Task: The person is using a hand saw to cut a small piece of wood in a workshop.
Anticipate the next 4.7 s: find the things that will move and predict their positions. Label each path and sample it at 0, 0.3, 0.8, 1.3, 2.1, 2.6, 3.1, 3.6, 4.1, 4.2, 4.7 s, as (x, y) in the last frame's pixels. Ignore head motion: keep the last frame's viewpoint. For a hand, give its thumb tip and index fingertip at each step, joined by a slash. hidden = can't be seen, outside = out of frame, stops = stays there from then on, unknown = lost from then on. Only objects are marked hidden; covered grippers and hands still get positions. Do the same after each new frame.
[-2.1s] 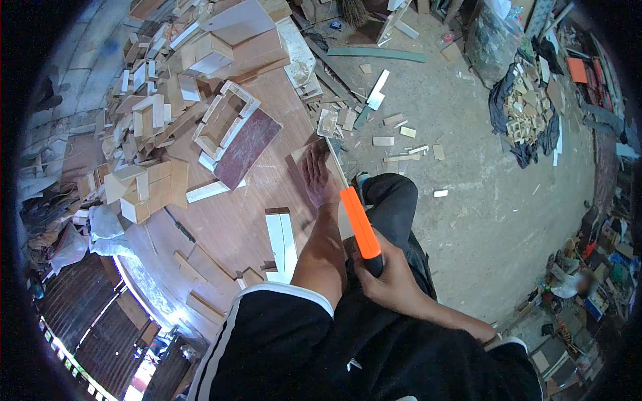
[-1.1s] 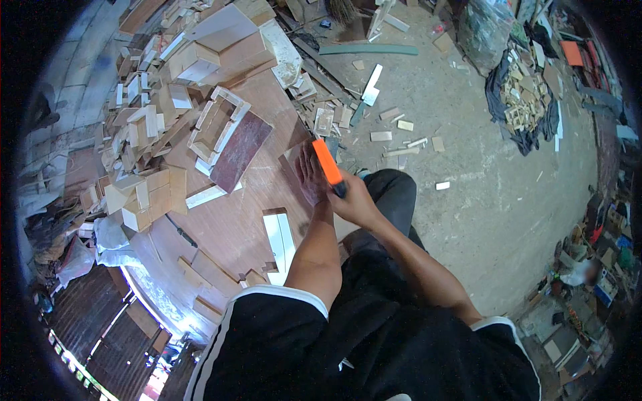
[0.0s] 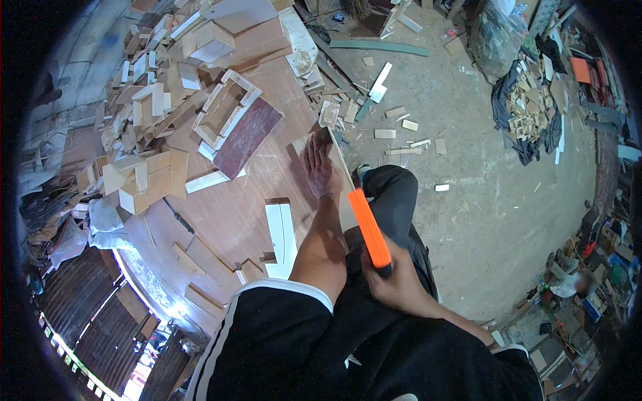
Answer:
hand saw with orange and black handle: (362, 209) (348, 197) (344, 128) (317, 104) (338, 122) (338, 133) (332, 126) (333, 119) (330, 108) (316, 104) (316, 107)
right hand: (356, 251)/(350, 220) (352, 236)/(345, 215) (345, 164)/(344, 158) (313, 128)/(315, 126) (333, 143)/(333, 144) (337, 154)/(336, 149) (332, 152)/(331, 149) (329, 137)/(329, 139) (315, 125)/(320, 129) stops

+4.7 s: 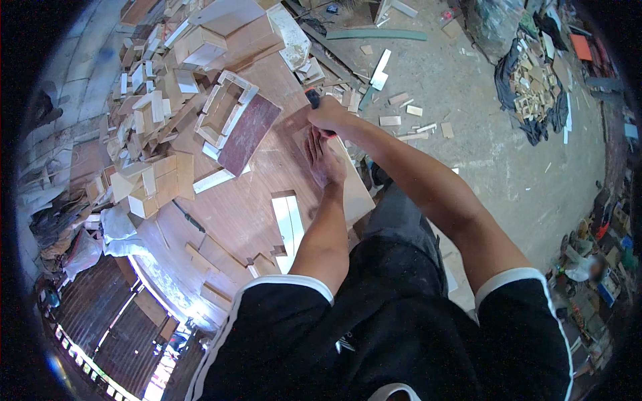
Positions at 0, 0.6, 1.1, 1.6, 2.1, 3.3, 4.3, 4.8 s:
hand saw with orange and black handle: (312, 98) (309, 95) (307, 96) (310, 97) (322, 106) (320, 107) (324, 105) (320, 99)
right hand: (312, 116)/(314, 121) (305, 117)/(309, 118) (304, 119)/(311, 122) (305, 119)/(312, 119) (317, 123)/(321, 124) (319, 126)/(321, 128) (321, 121)/(324, 125) (318, 129)/(323, 135)

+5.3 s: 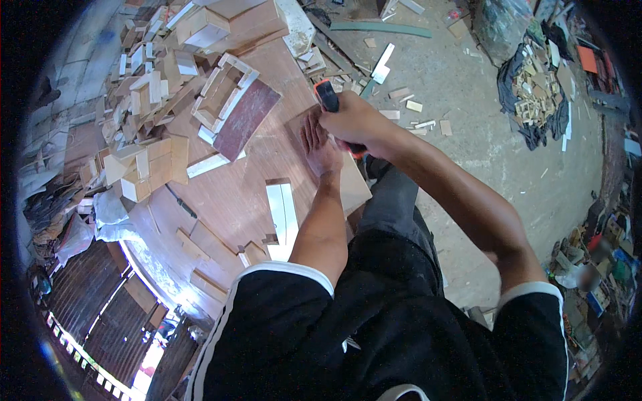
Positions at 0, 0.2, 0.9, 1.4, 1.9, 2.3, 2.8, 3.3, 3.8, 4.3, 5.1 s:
hand saw with orange and black handle: (326, 96) (328, 105) (320, 106) (325, 111) (311, 87) (311, 105) (312, 108) (328, 114) (320, 99) (320, 98) (324, 109)
left hand: (330, 137)/(319, 119) (329, 137)/(320, 119) (322, 135)/(317, 116) (323, 136)/(319, 116) (323, 136)/(316, 116) (314, 133)/(309, 118) (317, 125)/(309, 110) (323, 134)/(317, 116) (329, 134)/(319, 115) stops
right hand: (327, 124)/(329, 131) (321, 118)/(325, 123) (298, 89)/(303, 90) (302, 96)/(308, 96) (303, 108)/(308, 105) (305, 132)/(304, 110) (305, 135)/(307, 117) (301, 96)/(311, 100) (315, 113)/(316, 114) (315, 113)/(316, 113) (320, 126)/(324, 125)

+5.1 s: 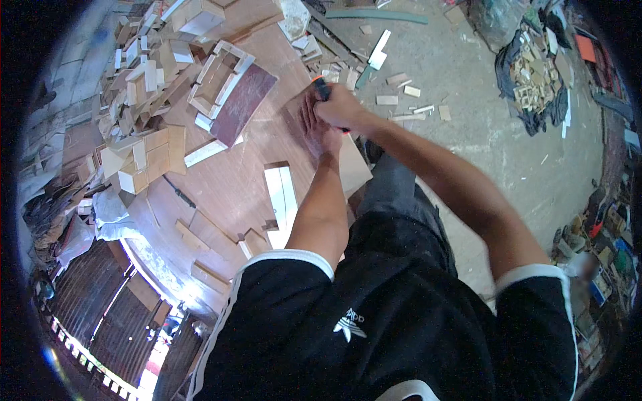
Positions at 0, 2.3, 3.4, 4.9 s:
hand saw with orange and black handle: (321, 88) (311, 67) (325, 80) (328, 78)

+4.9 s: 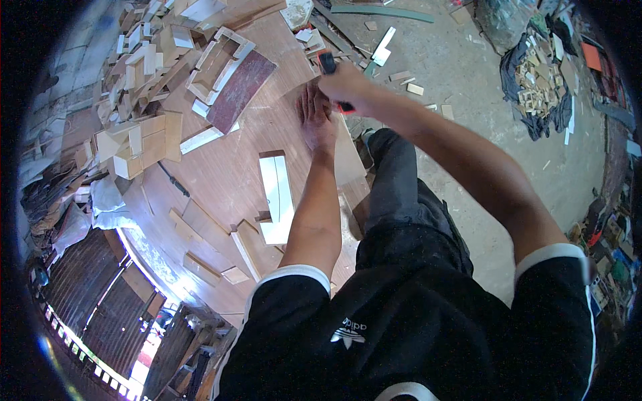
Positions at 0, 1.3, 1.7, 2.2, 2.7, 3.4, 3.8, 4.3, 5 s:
hand saw with orange and black handle: (327, 64) (320, 66) (328, 68) (327, 65) (331, 68) (330, 78) stops
right hand: (316, 83)/(318, 86) (315, 85)/(316, 89) (319, 85)/(321, 87) (325, 93)/(327, 95) (323, 93)/(326, 92) (319, 90)/(325, 95) (325, 97)/(327, 99) (325, 96)/(328, 97) (327, 99)/(330, 103)

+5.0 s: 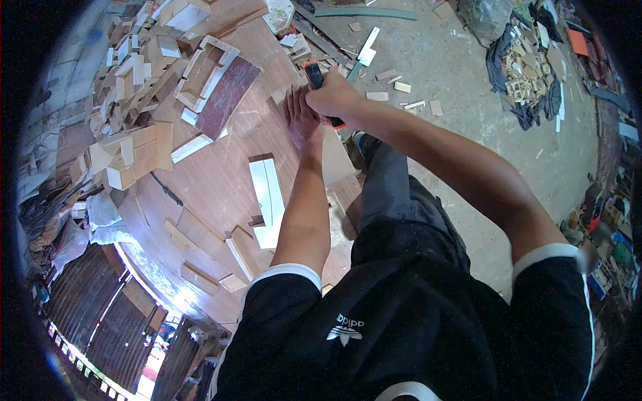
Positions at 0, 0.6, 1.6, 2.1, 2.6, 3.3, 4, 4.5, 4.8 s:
hand saw with orange and black handle: (313, 75) (316, 64) (306, 102) (311, 72) (310, 67) (310, 100) (311, 82) (310, 77) (309, 68)
right hand: (311, 99)/(314, 102) (302, 87)/(311, 86) (277, 78)/(284, 81) (300, 87)/(304, 87) (299, 88)/(305, 88) (313, 124)/(316, 119) (308, 104)/(307, 105) (306, 94)/(308, 97) (306, 96)/(308, 99)

